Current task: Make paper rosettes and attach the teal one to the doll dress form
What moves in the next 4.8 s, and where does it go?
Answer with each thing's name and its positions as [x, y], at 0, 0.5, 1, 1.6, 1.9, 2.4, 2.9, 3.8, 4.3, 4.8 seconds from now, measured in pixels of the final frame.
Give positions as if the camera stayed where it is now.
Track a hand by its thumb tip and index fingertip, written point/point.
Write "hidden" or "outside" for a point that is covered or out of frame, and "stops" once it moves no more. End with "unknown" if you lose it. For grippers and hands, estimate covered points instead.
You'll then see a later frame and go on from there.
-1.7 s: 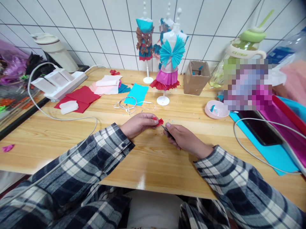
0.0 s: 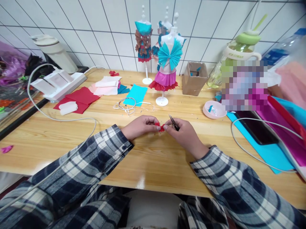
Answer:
small red pleated paper piece: [161, 127] [161, 122] [161, 127] [159, 125] [160, 127] [160, 128] [158, 117] stops
small black thread snips: [174, 123] [177, 120] [174, 122] [173, 124] [173, 124] [172, 125] [170, 131] [165, 135] [166, 136] [165, 134]
left hand: [163, 128]/[160, 130] [165, 128]/[163, 128] [163, 135]/[164, 132] [162, 131]/[161, 132] [162, 133]/[162, 132] [163, 132]/[162, 133] [159, 120]/[159, 120] stops
right hand: [164, 127]/[165, 128] [167, 123]/[168, 126] [167, 125]/[167, 127] [162, 128]/[162, 127] [164, 129]/[163, 130] [164, 130]/[165, 133] [167, 121]/[164, 132] [161, 126]/[163, 139] [161, 127]/[166, 141] [162, 125]/[164, 139]

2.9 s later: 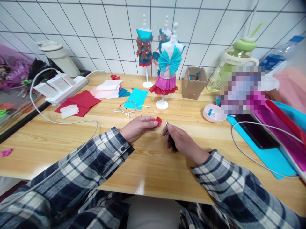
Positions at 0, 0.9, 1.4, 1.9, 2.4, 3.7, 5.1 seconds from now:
small black thread snips: [170, 134] [165, 139] stops
right hand: [167, 125]/[164, 135] [162, 129]/[164, 143] [161, 130]/[166, 144] [162, 129]/[165, 142] [162, 130]/[165, 144] [162, 130]/[167, 145] [162, 128]/[165, 142]

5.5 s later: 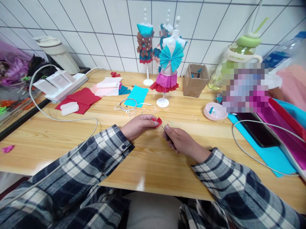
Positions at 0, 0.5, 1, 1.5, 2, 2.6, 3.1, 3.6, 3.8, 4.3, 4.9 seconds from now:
small red pleated paper piece: [159, 122] [159, 125] [159, 126] [159, 128] [160, 128] [160, 127] [160, 125] stops
small black thread snips: [167, 134] [166, 135] [165, 136] [171, 127] [174, 126] [174, 126] [174, 124] [174, 124] [173, 121] [174, 123] [177, 122]
left hand: [160, 124]/[159, 124] [160, 128]/[159, 128] [160, 129]/[159, 128] [162, 133]/[160, 133] [162, 135]/[164, 133] [163, 133]/[161, 133] [165, 131]/[162, 132] [164, 129]/[162, 130] [162, 127]/[162, 128] stops
right hand: [164, 126]/[166, 141] [163, 126]/[165, 142] [161, 129]/[168, 143] [162, 132]/[162, 132] [164, 129]/[164, 132] [165, 129]/[166, 132] [165, 127]/[166, 130] [164, 128]/[167, 131] [169, 121]/[168, 129] [165, 125]/[165, 128] [168, 123]/[168, 127]

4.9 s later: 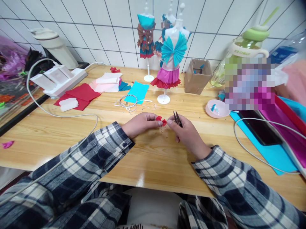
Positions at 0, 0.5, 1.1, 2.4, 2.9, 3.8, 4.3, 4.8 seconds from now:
small black thread snips: [178, 120] [167, 129] [167, 129] [166, 130] [166, 131] [166, 133] [168, 130] [168, 130]
left hand: [165, 124]/[163, 126] [162, 120]/[163, 121] [162, 120]/[163, 122] [162, 122]/[162, 123] [161, 124]/[161, 125] [161, 127]/[162, 127] [161, 120]/[161, 121] [162, 120]/[160, 119]
right hand: [169, 120]/[169, 124] [167, 121]/[166, 134] [166, 122]/[167, 135] [163, 125]/[169, 136] [165, 125]/[167, 137] [163, 128]/[169, 140] [166, 123]/[167, 136] [166, 122]/[167, 135]

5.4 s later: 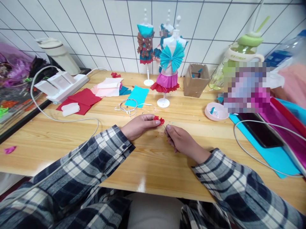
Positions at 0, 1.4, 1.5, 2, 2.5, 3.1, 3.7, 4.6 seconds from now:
small black thread snips: [169, 134] [168, 134] [168, 135] [168, 134] [167, 134] [176, 125] [176, 125] [169, 132]
right hand: [166, 125]/[167, 137] [165, 126]/[165, 138] [165, 126]/[166, 138] [165, 127]/[169, 139] [164, 128]/[169, 139] [164, 129]/[163, 128] [166, 127]/[166, 129] [168, 124]/[167, 136]

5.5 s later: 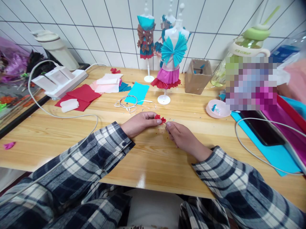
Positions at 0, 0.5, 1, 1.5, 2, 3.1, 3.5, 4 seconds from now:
small red pleated paper piece: [161, 118] [159, 118] [160, 121] [160, 122] [160, 120] [161, 121] [162, 125] [163, 121]
small black thread snips: [169, 129] [169, 129] [168, 130] [168, 131] [167, 131] [177, 121] [176, 122] [174, 122]
left hand: [163, 122]/[161, 123] [161, 121]/[161, 121] [162, 125]/[160, 125] [162, 126]/[161, 126] [162, 124]/[160, 124] [166, 128]/[165, 129] [165, 132]/[164, 131] [166, 126]/[163, 128]
right hand: [167, 122]/[171, 134] [168, 122]/[168, 134] [165, 124]/[167, 136] [164, 125]/[167, 137] [163, 126]/[170, 138] [166, 124]/[167, 126] [167, 125]/[168, 128] [164, 127]/[166, 129]

